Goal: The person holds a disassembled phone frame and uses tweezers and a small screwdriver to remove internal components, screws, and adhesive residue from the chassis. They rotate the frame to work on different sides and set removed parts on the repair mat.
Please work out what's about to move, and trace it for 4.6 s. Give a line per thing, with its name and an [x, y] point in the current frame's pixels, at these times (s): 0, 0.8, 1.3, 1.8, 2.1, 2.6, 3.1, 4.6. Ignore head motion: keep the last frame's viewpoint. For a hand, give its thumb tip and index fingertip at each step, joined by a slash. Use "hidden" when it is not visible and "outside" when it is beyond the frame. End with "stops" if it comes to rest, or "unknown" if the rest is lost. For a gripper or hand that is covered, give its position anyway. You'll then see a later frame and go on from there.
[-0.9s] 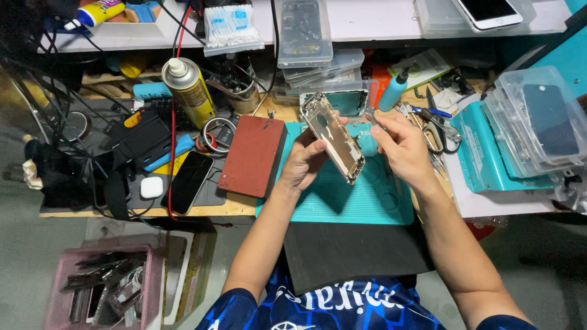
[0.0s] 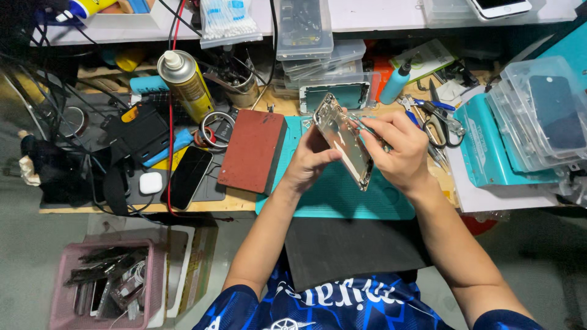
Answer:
gold metal phone frame: [344, 141] [349, 145] [349, 147] [352, 146] [352, 147] [345, 140] [305, 130] [330, 118]
curved metal tweezers: [372, 134] [363, 129] [361, 130] [361, 130] [361, 132] [368, 132] [386, 129] [383, 127]
left hand: [339, 155]/[339, 110] [352, 158]/[344, 111] [351, 158]/[344, 112] [353, 156]/[345, 111] [351, 155]/[346, 112] [345, 147]/[339, 108] [288, 121]/[317, 111] [334, 130]/[335, 119]
right hand: [364, 131]/[365, 119] [367, 134]/[365, 122] [367, 134]/[364, 124] [366, 133]/[364, 124] [365, 134]/[365, 126] [371, 133]/[372, 126] [385, 128]/[385, 120] [361, 136]/[360, 127]

